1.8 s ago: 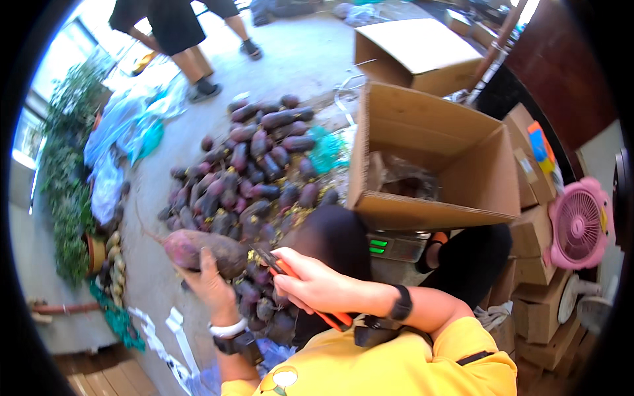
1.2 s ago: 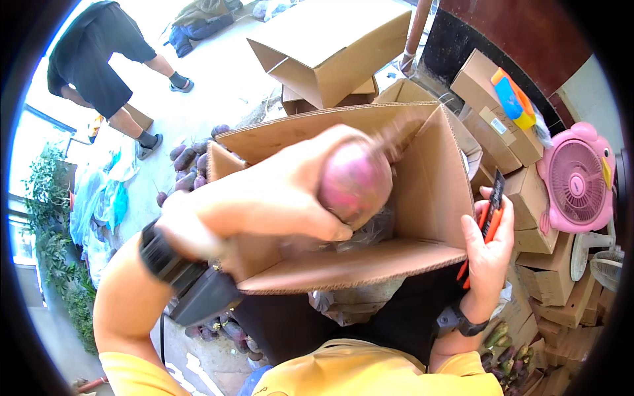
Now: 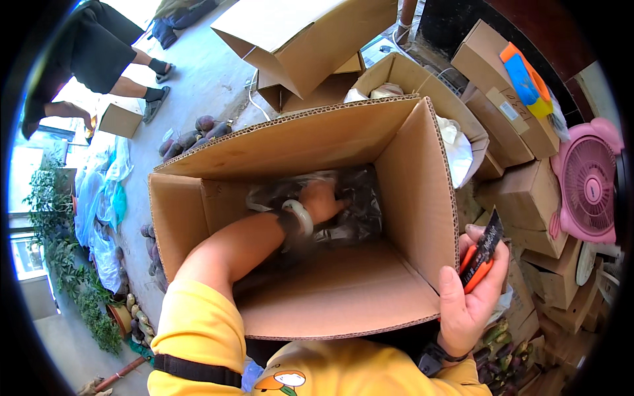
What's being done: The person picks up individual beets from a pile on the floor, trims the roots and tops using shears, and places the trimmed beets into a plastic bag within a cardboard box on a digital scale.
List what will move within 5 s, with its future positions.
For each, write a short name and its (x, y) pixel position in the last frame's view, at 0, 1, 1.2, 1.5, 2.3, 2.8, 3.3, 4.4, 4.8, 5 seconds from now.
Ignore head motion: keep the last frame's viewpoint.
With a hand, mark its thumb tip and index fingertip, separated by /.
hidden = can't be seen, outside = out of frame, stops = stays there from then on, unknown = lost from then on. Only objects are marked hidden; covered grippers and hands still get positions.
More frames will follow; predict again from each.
orange utility knife: (479, 257) (485, 240) (481, 236) (515, 225) (245, 357) (206, 336) (218, 355) (206, 367) (211, 349) (214, 350)
dark purple beet: hidden hidden hidden hidden (220, 261) (190, 292) (197, 330) (193, 318) (189, 326) (191, 327)
left hand: (344, 204)/(338, 181) (226, 238)/(234, 229) (218, 244)/(223, 237) (164, 263)/(158, 226) (227, 268)/(212, 253) (191, 296)/(187, 280) (215, 331)/(184, 316) (205, 318)/(183, 309) (204, 329)/(179, 315) (205, 330)/(178, 316)
right hand: (442, 268)/(476, 228) (463, 236)/(485, 205) (467, 226)/(479, 197) (498, 215)/(509, 189) (251, 361)/(235, 335) (199, 335)/(200, 331) (201, 348)/(205, 348) (178, 344)/(182, 342) (191, 339)/(195, 340) (195, 341)/(199, 343)

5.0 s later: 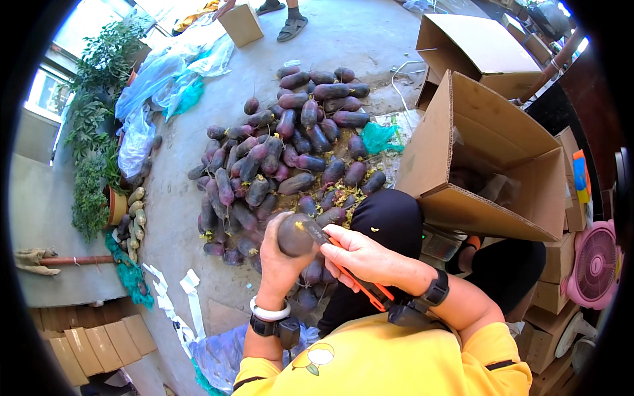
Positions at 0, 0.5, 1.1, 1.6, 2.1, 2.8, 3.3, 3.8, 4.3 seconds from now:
orange utility knife: (347, 265) (332, 267) (552, 225) (566, 232) (563, 239) (564, 236) (563, 235) (571, 233) (569, 246)
dark purple beet: (296, 235) (291, 227) (295, 159) hidden hidden hidden hidden hidden hidden
left hand: (313, 245)/(289, 214) (303, 234)/(279, 209) (311, 205)/(294, 128) (474, 176)/(476, 168) (431, 179)/(429, 175) (448, 184)/(449, 177) (503, 164)/(500, 150) (250, 161)/(249, 149) (271, 199)/(252, 187)
right hand: (322, 248)/(321, 253) (318, 229)/(312, 236) (539, 225)/(545, 202) (560, 228)/(566, 217) (555, 238)/(561, 227) (556, 232)/(561, 223) (559, 228)/(565, 219) (567, 228)/(574, 219) (571, 225)/(576, 212)

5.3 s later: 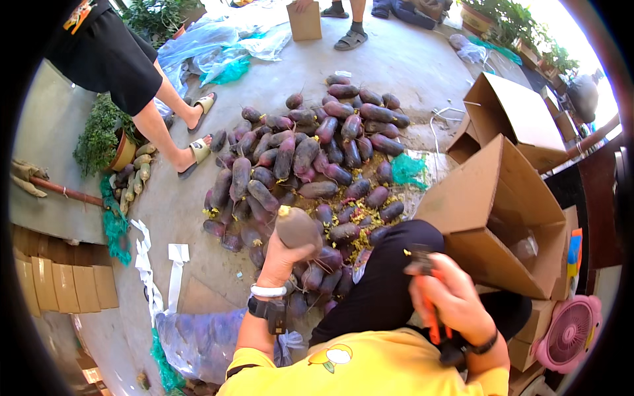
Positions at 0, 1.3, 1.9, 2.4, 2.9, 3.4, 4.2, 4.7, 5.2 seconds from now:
orange utility knife: (428, 295) (371, 307) (350, 286) (392, 267) (440, 283) (546, 255) (543, 272) stops
dark purple beet: (297, 230) (334, 251) (324, 239) (290, 236) (303, 229) (519, 170) hidden hidden hidden
clear plastic bag: (517, 243) (517, 243) (517, 243) (517, 243) (517, 243) (504, 227) (500, 241) (501, 233) (509, 254)
left hand: (310, 247)/(300, 218) (342, 260)/(329, 231) (323, 244)/(318, 217) (303, 258)/(293, 219) (314, 251)/(307, 206) (532, 214)/(504, 133) (461, 234)/(463, 231) (449, 254)/(448, 250) (485, 225)/(484, 219)
right hand: (430, 280)/(419, 272) (356, 274)/(347, 280) (361, 242)/(343, 246) (377, 270)/(382, 270) (435, 289)/(438, 271) (546, 268)/(552, 250) (533, 302)/(521, 287) (528, 279)/(527, 276) (533, 278)/(530, 275)

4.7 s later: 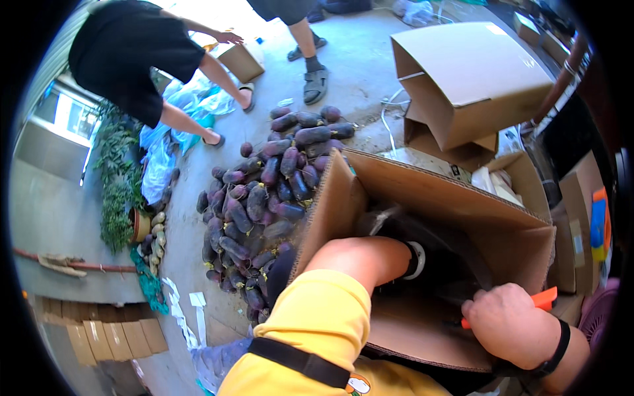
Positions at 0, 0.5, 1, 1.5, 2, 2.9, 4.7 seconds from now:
orange utility knife: (515, 308) (506, 315) (483, 367) (341, 372) (319, 354) (252, 341) (251, 329)
purple beet with long root: (239, 215) (239, 215) (239, 215) (239, 215) (240, 215) (235, 298) (203, 277)
clear plastic bag: (436, 257) (435, 294) (373, 305) stops
left hand: (405, 275)/(409, 268) (438, 235)/(441, 225) (197, 229)/(198, 218) (245, 228)/(232, 215) (251, 218)/(235, 213) (214, 284)/(232, 280) (202, 278)/(185, 265)
right hand: (478, 324)/(479, 318) (484, 325)/(480, 320) (469, 370)/(470, 348) (336, 376)/(332, 353) (312, 365)/(312, 345) (234, 330)/(235, 327) (231, 310)/(237, 301)

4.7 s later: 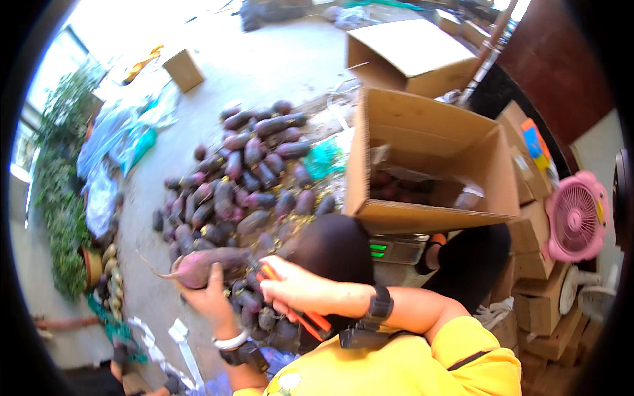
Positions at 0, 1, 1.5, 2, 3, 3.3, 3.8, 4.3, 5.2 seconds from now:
orange utility knife: (292, 300) (507, 203) (509, 207) (508, 211) (489, 189) (468, 233) (428, 248) (321, 283) (311, 290)
purple beet with long root: (208, 265) (468, 146) (431, 178) hidden hidden hidden hidden hidden hidden
slender dark purple beet: (208, 253) (208, 253) (208, 253) (208, 253) (208, 253) (208, 253) (206, 250) (240, 260) (264, 274)
clear plastic bag: (424, 186) (450, 193) (440, 186) (435, 184) (415, 185) (428, 188) stops
left hand: (208, 267)/(181, 258) (440, 178)/(449, 161) (428, 200)/(421, 186) (377, 222)/(380, 211) (274, 110)/(276, 81) (193, 242)/(191, 241) (216, 245)/(203, 253) (263, 265)/(239, 245) (290, 285)/(266, 254)
right hand: (265, 285)/(263, 276) (491, 227)/(487, 225) (485, 222)/(484, 217) (485, 224)/(483, 219) (495, 193)/(487, 182) (462, 249)/(447, 226) (427, 267)/(411, 237) (310, 284)/(302, 279) (298, 291)/(290, 289)

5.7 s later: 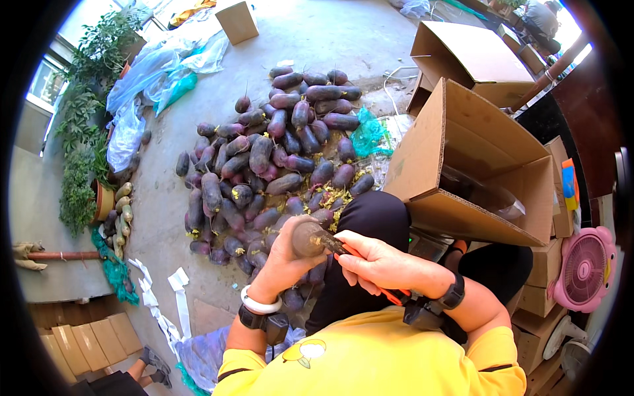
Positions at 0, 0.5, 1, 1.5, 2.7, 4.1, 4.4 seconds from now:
orange utility knife: (357, 262) (350, 268) (350, 262) (529, 196) (534, 240) (540, 237) (531, 221)
slender dark purple beet: (308, 239) (305, 229) (291, 216) (354, 123) hidden hidden hidden
left hand: (327, 258)/(315, 220) (318, 238)/(300, 210) (294, 223)/(284, 201) (354, 145)/(343, 85) (443, 215)/(447, 207) (397, 186)/(395, 182) (444, 162)/(443, 156)
right hand: (340, 258)/(333, 258) (330, 245)/(323, 242) (329, 233)/(320, 223) (526, 209)/(525, 192) (516, 249)/(512, 240) (512, 241)/(511, 238) (521, 221)/(520, 221)

